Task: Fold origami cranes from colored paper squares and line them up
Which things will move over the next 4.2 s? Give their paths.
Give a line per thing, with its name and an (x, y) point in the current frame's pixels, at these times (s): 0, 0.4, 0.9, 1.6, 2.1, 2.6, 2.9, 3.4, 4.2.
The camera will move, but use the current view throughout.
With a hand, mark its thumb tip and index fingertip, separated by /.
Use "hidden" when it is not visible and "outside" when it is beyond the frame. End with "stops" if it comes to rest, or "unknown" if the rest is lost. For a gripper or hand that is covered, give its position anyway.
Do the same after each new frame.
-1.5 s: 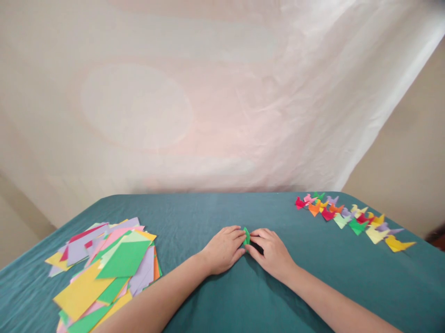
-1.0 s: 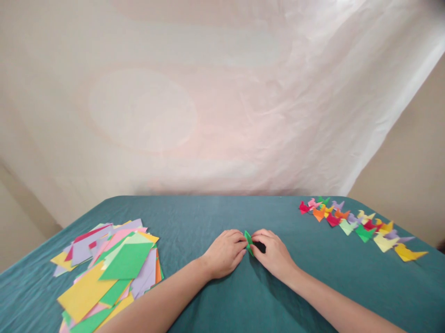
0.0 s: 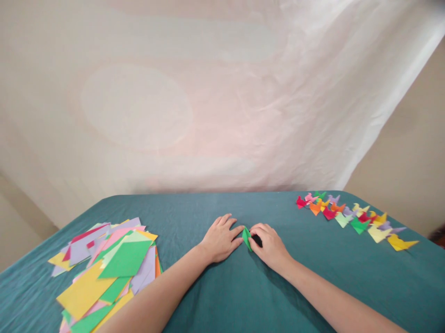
left hand: (243, 239)/(245, 228) (243, 241)/(246, 231) (244, 241)/(246, 231) (241, 244)/(247, 233) (240, 245)/(247, 238) stops
right hand: (253, 239)/(251, 238) (253, 239)/(250, 238) (250, 240)/(246, 238) (248, 243)/(244, 238) (250, 244)/(244, 239) (250, 246)/(243, 239) (253, 245)/(245, 242) (252, 246)/(244, 245) (258, 254)/(247, 253)

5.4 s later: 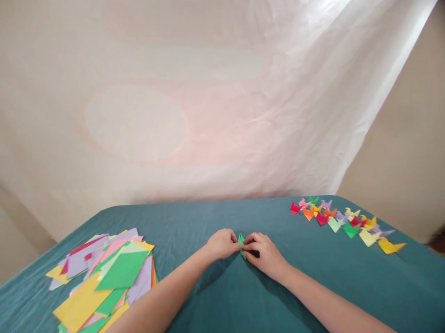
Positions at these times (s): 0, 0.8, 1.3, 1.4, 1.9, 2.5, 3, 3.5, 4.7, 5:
green folded origami paper: (241, 243) (244, 246) (250, 239) (251, 238) (253, 242) (254, 244) (255, 244) (255, 243) (250, 238) (250, 235)
left hand: (240, 245)/(235, 245) (240, 243)/(237, 247) (246, 237)/(245, 239) (247, 237)/(246, 237) (249, 240)/(249, 246) (250, 241)/(251, 246) (251, 243)/(252, 247) (250, 244)/(251, 248) (247, 235)/(246, 245) (253, 244)/(250, 250)
right hand: (245, 253)/(242, 252) (247, 251)/(244, 236) (252, 238)/(251, 244) (252, 239)/(251, 243) stops

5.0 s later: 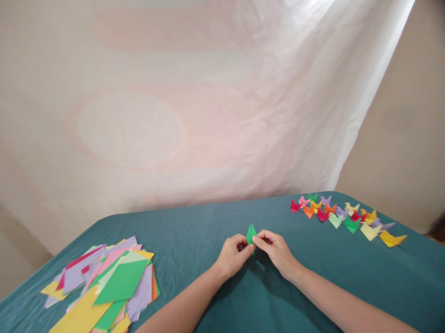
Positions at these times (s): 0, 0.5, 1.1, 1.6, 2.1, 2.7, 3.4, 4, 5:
right hand: (255, 238)/(256, 246) (256, 236)/(261, 245) (254, 239)/(260, 248) (255, 236)/(256, 245) (254, 239)/(254, 245) (258, 233)/(252, 231) stops

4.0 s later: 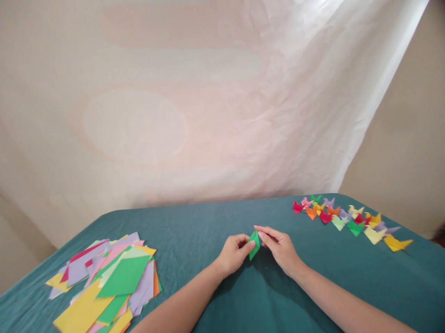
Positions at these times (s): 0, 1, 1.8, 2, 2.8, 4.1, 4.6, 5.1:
left hand: (256, 244)/(254, 251) (256, 244)/(254, 251) (255, 242)/(257, 246) (255, 242)/(258, 244) (255, 242)/(257, 245) (255, 238)/(257, 242) (251, 234)/(254, 239) (250, 234)/(255, 235)
right hand: (261, 234)/(254, 228) (261, 237)/(255, 230) (261, 239)/(258, 235) (261, 240)/(260, 238) (263, 241)/(258, 241) (260, 242)/(257, 243) (259, 244)/(255, 241) (254, 246)/(254, 248)

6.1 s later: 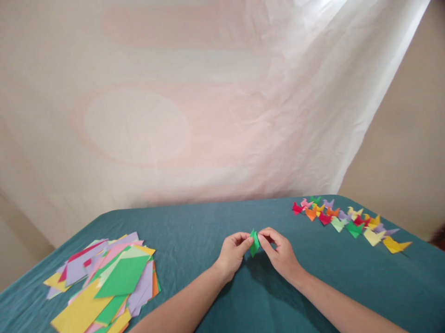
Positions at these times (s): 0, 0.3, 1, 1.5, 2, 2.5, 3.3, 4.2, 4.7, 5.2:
left hand: (254, 239)/(255, 241) (255, 240)/(255, 241) (252, 238)/(252, 239) (254, 239)/(249, 236) (254, 240)/(247, 233) (260, 252)/(252, 232) (250, 250)/(256, 246) (252, 254)/(254, 254) stops
right hand: (261, 238)/(259, 242) (262, 236)/(260, 240) (260, 240)/(259, 236) (256, 240)/(260, 249) (258, 237)/(257, 244) (259, 235)/(258, 242) (252, 243)/(255, 245) (258, 251)/(254, 251) (259, 257)/(253, 253) (259, 256)/(255, 254)

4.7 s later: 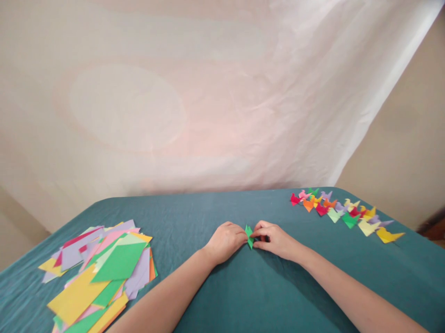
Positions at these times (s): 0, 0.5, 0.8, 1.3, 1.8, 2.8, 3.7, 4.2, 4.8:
left hand: (249, 242)/(249, 243) (248, 244)/(247, 244) (249, 241)/(248, 242) (247, 237)/(247, 239) (247, 236)/(246, 236) (247, 234)/(243, 235) (248, 237)/(252, 236) stops
right hand: (254, 246)/(249, 242) (255, 245)/(251, 243) (254, 243)/(251, 242) (254, 236)/(253, 240) (254, 233)/(254, 239) (253, 233)/(254, 236) (252, 233)/(254, 234) (254, 234)/(254, 235) (261, 242)/(251, 240)

